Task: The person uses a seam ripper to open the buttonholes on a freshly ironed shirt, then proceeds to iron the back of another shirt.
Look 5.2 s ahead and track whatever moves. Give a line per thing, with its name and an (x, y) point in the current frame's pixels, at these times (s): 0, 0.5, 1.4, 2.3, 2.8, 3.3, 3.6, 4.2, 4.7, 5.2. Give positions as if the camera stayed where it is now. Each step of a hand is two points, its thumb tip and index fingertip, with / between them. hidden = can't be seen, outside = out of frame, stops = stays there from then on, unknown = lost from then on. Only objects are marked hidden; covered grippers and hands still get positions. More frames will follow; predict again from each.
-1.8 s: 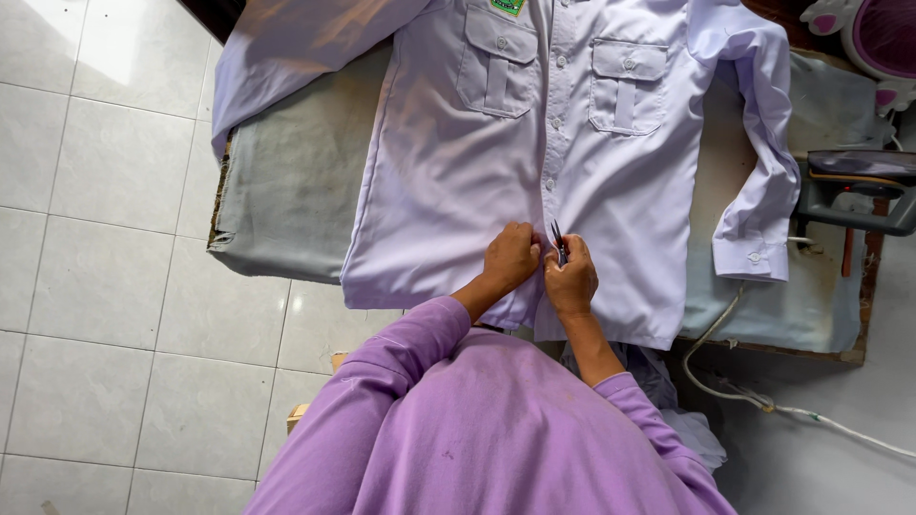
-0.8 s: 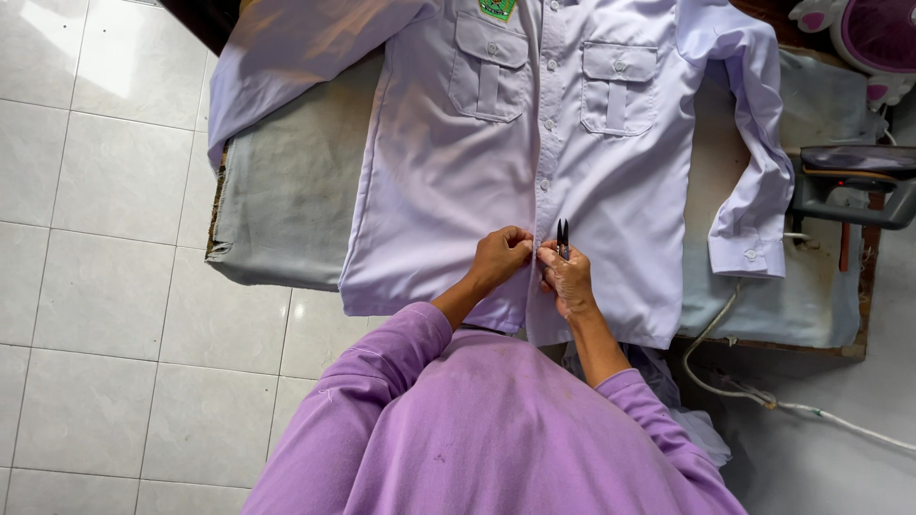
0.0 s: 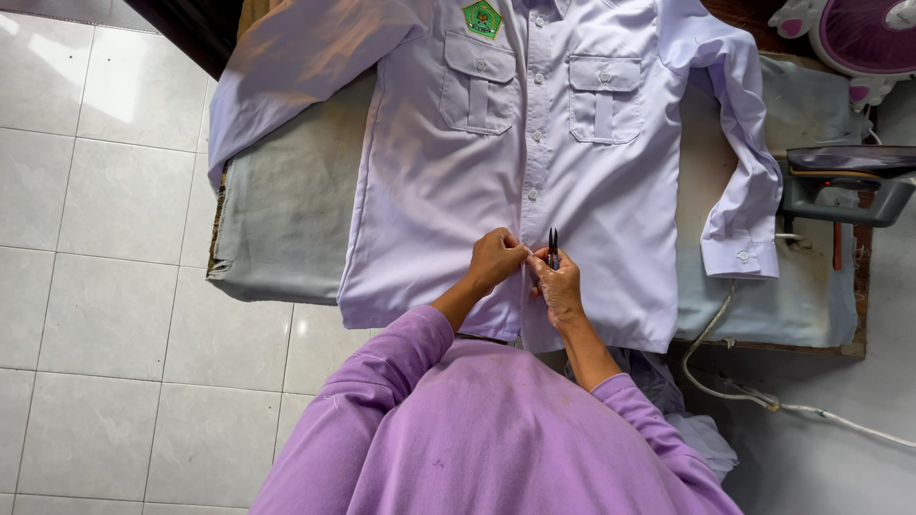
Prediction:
lavender long-sleeved shirt: (515, 150) (515, 150) (524, 154) (524, 219) (522, 189) stops
small black thread snips: (552, 249) (557, 249) (672, 271) (537, 311) (661, 356) (830, 269) (865, 234) (889, 239) hidden hidden
grey electric iron: (847, 180) (847, 180) (847, 180) (847, 180) (847, 180) (847, 180) (847, 180) (847, 163) (853, 157) (843, 168)
left hand: (525, 259)/(522, 260) (531, 257)/(527, 248) (386, 209)/(370, 219) (485, 358)/(493, 352) (433, 366)/(436, 354) (504, 285)/(495, 243) (503, 289)/(494, 242) (507, 283)/(496, 242) (503, 289)/(495, 248) (505, 264)/(500, 235)
right hand: (529, 267)/(536, 266) (537, 261)/(540, 261) (652, 274)/(671, 279) (531, 324)/(528, 325) (651, 363)/(651, 352) (812, 286)/(833, 273) (847, 253)/(876, 220) (867, 178)/(872, 183) (878, 171)/(879, 169) (872, 207)/(880, 198)

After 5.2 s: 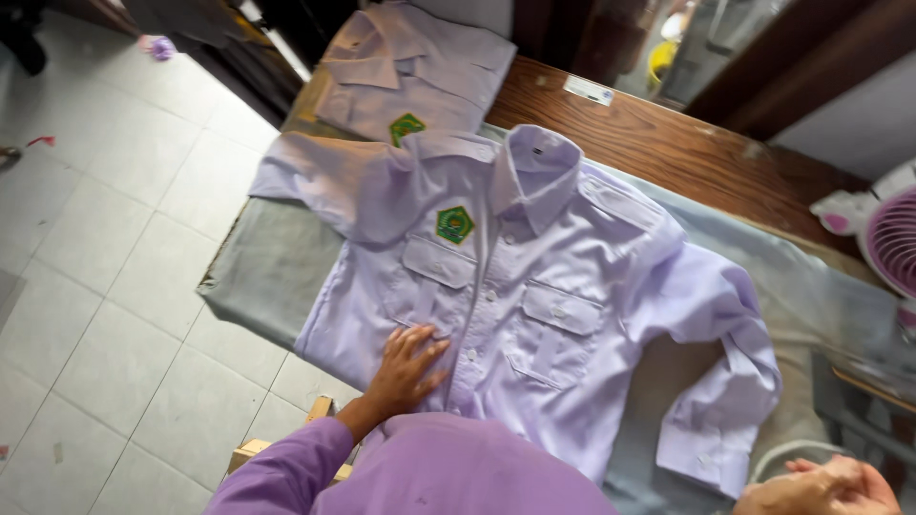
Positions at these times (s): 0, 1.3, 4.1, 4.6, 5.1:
lavender long-sleeved shirt: (494, 308) (511, 293) (560, 342) (509, 288) (534, 288)
left hand: (445, 377)/(446, 349) (542, 137)/(532, 128) (490, 97)/(532, 119) (364, 121)/(371, 112) (307, 348)/(308, 347)
right hand: (846, 477)/(861, 470) (563, 141)/(579, 146) (366, 408)/(372, 406) (386, 397)/(390, 369) (630, 499)/(636, 489)

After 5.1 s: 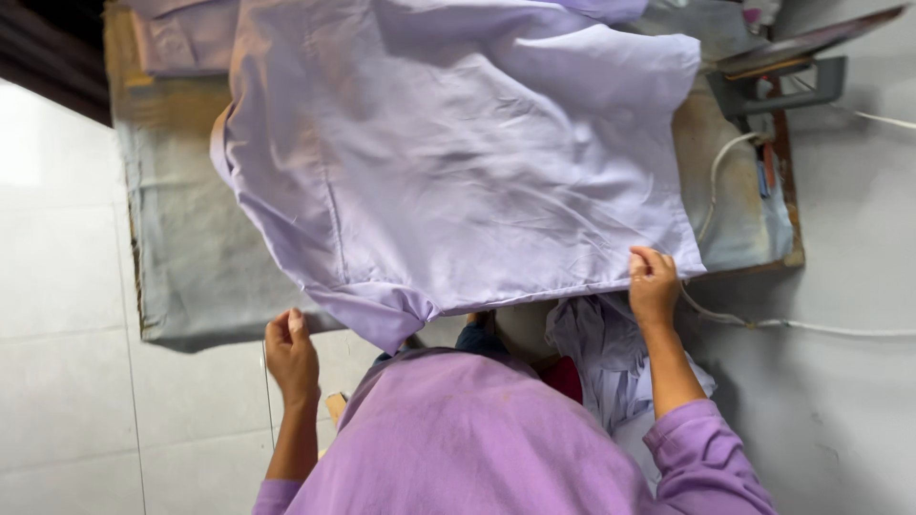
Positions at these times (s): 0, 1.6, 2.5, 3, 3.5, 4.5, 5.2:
lavender long-sleeved shirt: (465, 157) (479, 151) (474, 157) (485, 15) (486, 6) (460, 136) (460, 145)
left hand: (295, 320)/(294, 320) (293, 361)/(292, 350) (338, 346)/(331, 331) outside outside (274, 252)/(277, 227) (317, 312)/(310, 293)
right hand: (635, 263)/(636, 253) (685, 270)/(685, 271) (683, 280)/(681, 265) unknown

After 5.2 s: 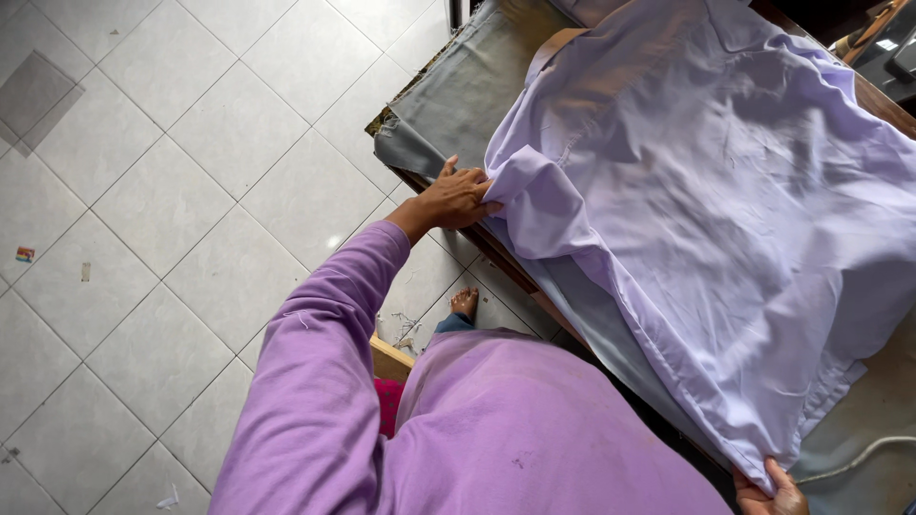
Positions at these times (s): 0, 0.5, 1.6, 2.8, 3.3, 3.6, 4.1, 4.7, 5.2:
lavender long-sleeved shirt: (708, 207) (704, 212) (690, 216) (680, 212) (684, 208) (719, 198) (692, 205) (716, 183) (679, 193)
left hand: (499, 213)/(503, 199) (447, 258)/(418, 253) (440, 207)/(429, 208) (650, 308)/(675, 281) (698, 285)/(724, 262) (740, 261)/(768, 235) (776, 238)/(799, 216) (778, 251)/(789, 235) (784, 249)/(781, 239)
right hand: (768, 455)/(774, 446) (771, 458)/(782, 452) (770, 461)/(777, 452) (746, 342)/(758, 334) outside outside (910, 227)/(909, 232) (828, 268)/(819, 257) (827, 255)/(834, 243)

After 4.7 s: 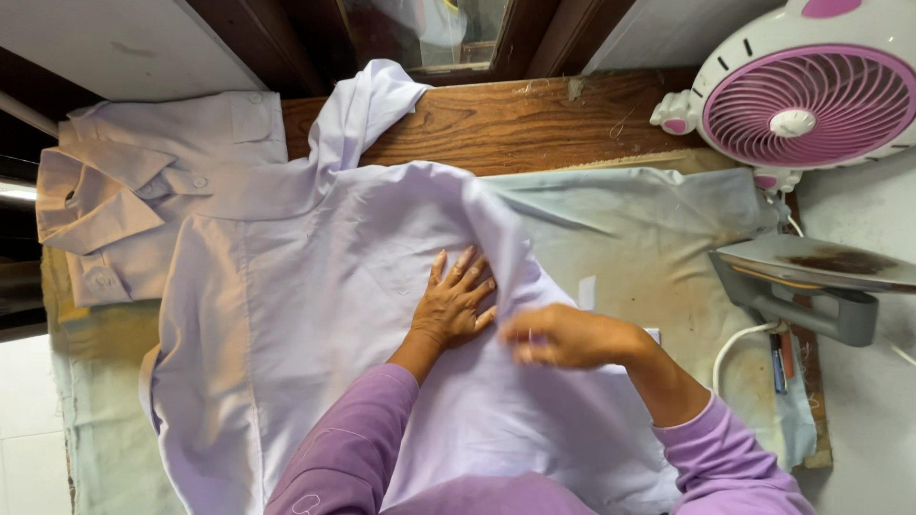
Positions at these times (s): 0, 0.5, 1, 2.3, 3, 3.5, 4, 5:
lavender long-sleeved shirt: (394, 336) (387, 342) (416, 324) (429, 327) (421, 322) (430, 330) stops
left hand: (501, 317)/(498, 289) (500, 323)/(497, 296) (503, 313)/(509, 276) (545, 378)/(558, 340) (546, 377)/(561, 339) (535, 363)/(544, 325) (518, 399)/(523, 357) (408, 472)/(390, 441)
right hand: (531, 342)/(519, 336) (536, 285)/(533, 266) (552, 328)/(556, 299) (643, 297)/(645, 290) (629, 221)/(639, 223) (576, 340)/(589, 312) (611, 431)/(651, 414) (459, 463)/(461, 435)

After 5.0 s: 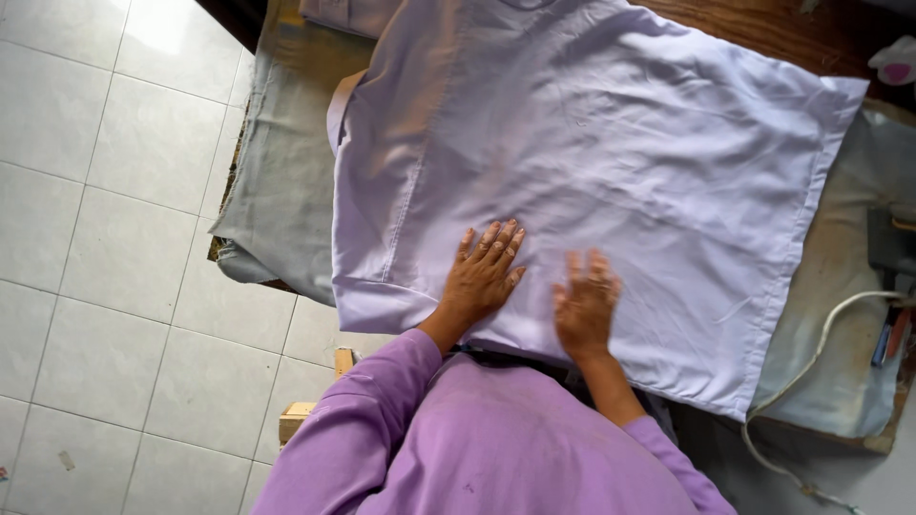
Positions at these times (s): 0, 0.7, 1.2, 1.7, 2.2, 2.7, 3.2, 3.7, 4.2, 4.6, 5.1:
lavender long-sleeved shirt: (580, 193) (580, 193) (596, 173) (600, 148) (584, 165) (588, 169) (557, 181) (595, 185) (573, 170) (539, 177) (504, 194)
grey electric iron: (896, 246) (896, 246) (896, 246) (896, 246) (896, 246) (896, 246) (896, 246) (836, 234) (771, 220) (453, 228) (410, 203)
left hand: (524, 277)/(524, 240) (493, 114)/(484, 72) (418, 1)/(414, 14) outside (432, 173)/(424, 142) (345, 160)/(334, 180) (336, 194)/(325, 204) (349, 227)/(336, 237) (335, 234)/(339, 245) (337, 249)/(344, 260) (350, 263)/(348, 268)
right hand: (566, 294)/(583, 266) (723, 164)/(751, 136) (816, 95)/(820, 101) (836, 89)/(838, 91) (670, 238)/(703, 213) (709, 305)/(741, 282) (819, 345)/(846, 335) unknown

